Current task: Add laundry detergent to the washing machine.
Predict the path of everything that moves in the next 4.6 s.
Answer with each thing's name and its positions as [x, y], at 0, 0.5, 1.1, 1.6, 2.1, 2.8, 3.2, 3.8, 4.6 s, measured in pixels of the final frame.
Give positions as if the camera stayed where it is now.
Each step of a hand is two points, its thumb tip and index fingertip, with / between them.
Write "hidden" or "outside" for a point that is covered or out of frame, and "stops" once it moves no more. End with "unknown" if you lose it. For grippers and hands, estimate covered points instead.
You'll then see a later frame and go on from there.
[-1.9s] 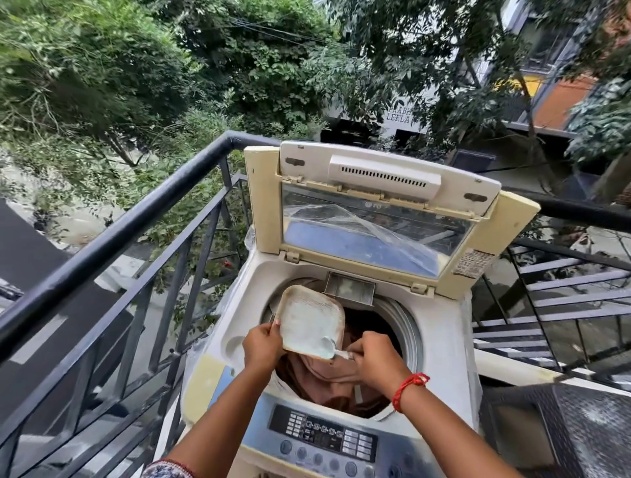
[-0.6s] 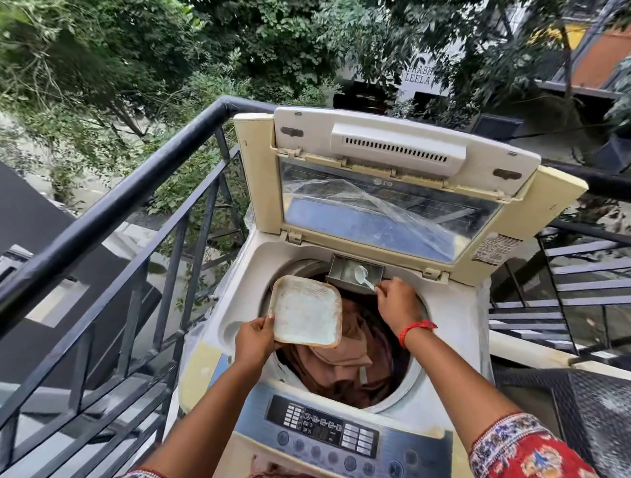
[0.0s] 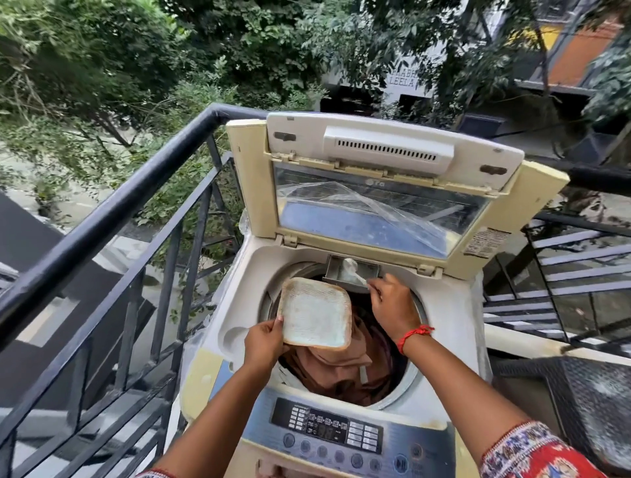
square white dish with brown rim: [314, 313] [378, 313] [487, 366] outside outside [613, 426] [627, 432] [620, 429] [620, 429]
metal spoon: [357, 275] [375, 324] [479, 378] [623, 462] [611, 447] [597, 431] [615, 436] stops
left hand: [280, 315]/[289, 333] [341, 310]/[347, 330] [442, 345]/[443, 366] [612, 411]/[591, 425] [611, 411]/[606, 411] [605, 410]/[586, 402] [594, 418]/[600, 391] [571, 377]/[595, 345] [345, 306]/[347, 266]
right hand: [374, 291]/[370, 289] [397, 351]/[388, 342] [522, 416]/[526, 409] outside outside [611, 455]/[619, 458] outside outside [362, 301]/[376, 270]

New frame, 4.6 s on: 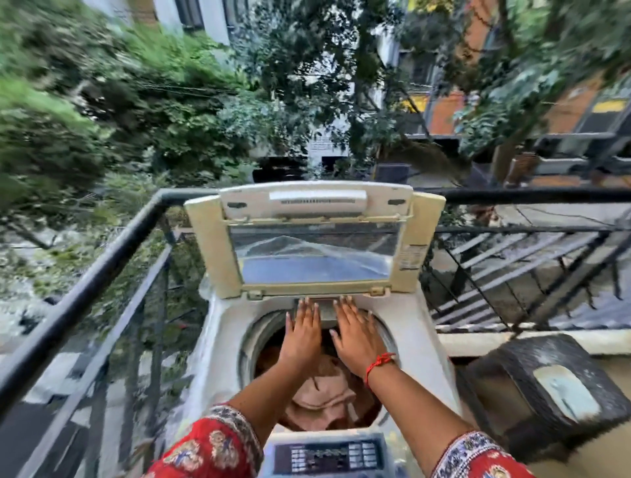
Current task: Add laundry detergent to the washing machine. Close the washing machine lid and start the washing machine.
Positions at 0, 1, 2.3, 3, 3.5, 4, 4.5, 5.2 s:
blue and cream folding washing machine lid: [315, 244] [315, 244] [315, 244] [315, 244] [319, 250] [321, 306] [321, 335] [320, 342]
left hand: [319, 337]/[313, 301] [298, 345]/[302, 318] [299, 330]/[304, 305] [290, 198]/[288, 200] [303, 228]/[285, 206] [306, 363]/[297, 329] [314, 429]/[294, 411] [302, 426]/[296, 427]
right hand: [333, 328]/[337, 299] [319, 351]/[323, 318] [314, 333]/[321, 305] [324, 188]/[325, 171] [328, 227]/[340, 206] [333, 363]/[340, 337] [350, 419]/[346, 411] [351, 424]/[344, 422]

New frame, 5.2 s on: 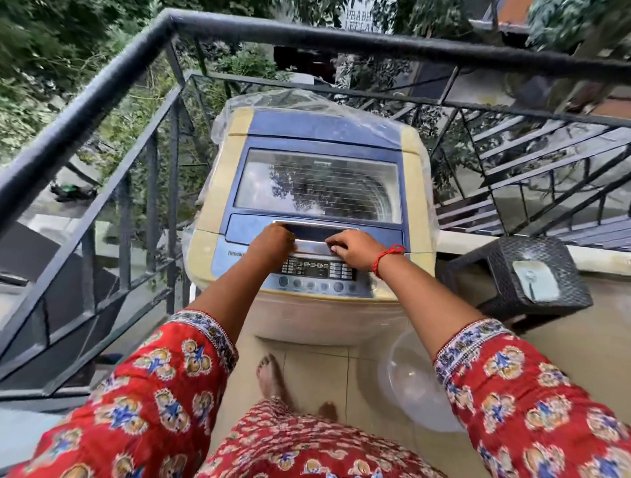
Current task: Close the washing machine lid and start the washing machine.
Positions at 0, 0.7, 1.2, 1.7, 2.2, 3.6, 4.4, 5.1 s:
left hand: [294, 245]/[289, 247] [292, 245]/[290, 239] [291, 241]/[291, 240] [290, 240]/[290, 241] [293, 243]/[291, 238] [295, 243]/[300, 231] [296, 218]/[312, 241] [300, 221]/[312, 242]
right hand: [335, 246]/[330, 247] [381, 279]/[390, 262] [379, 280]/[389, 263] [379, 280]/[388, 263] [373, 289]/[388, 261] [349, 234]/[336, 249] [335, 226]/[317, 244] [335, 227]/[317, 245]

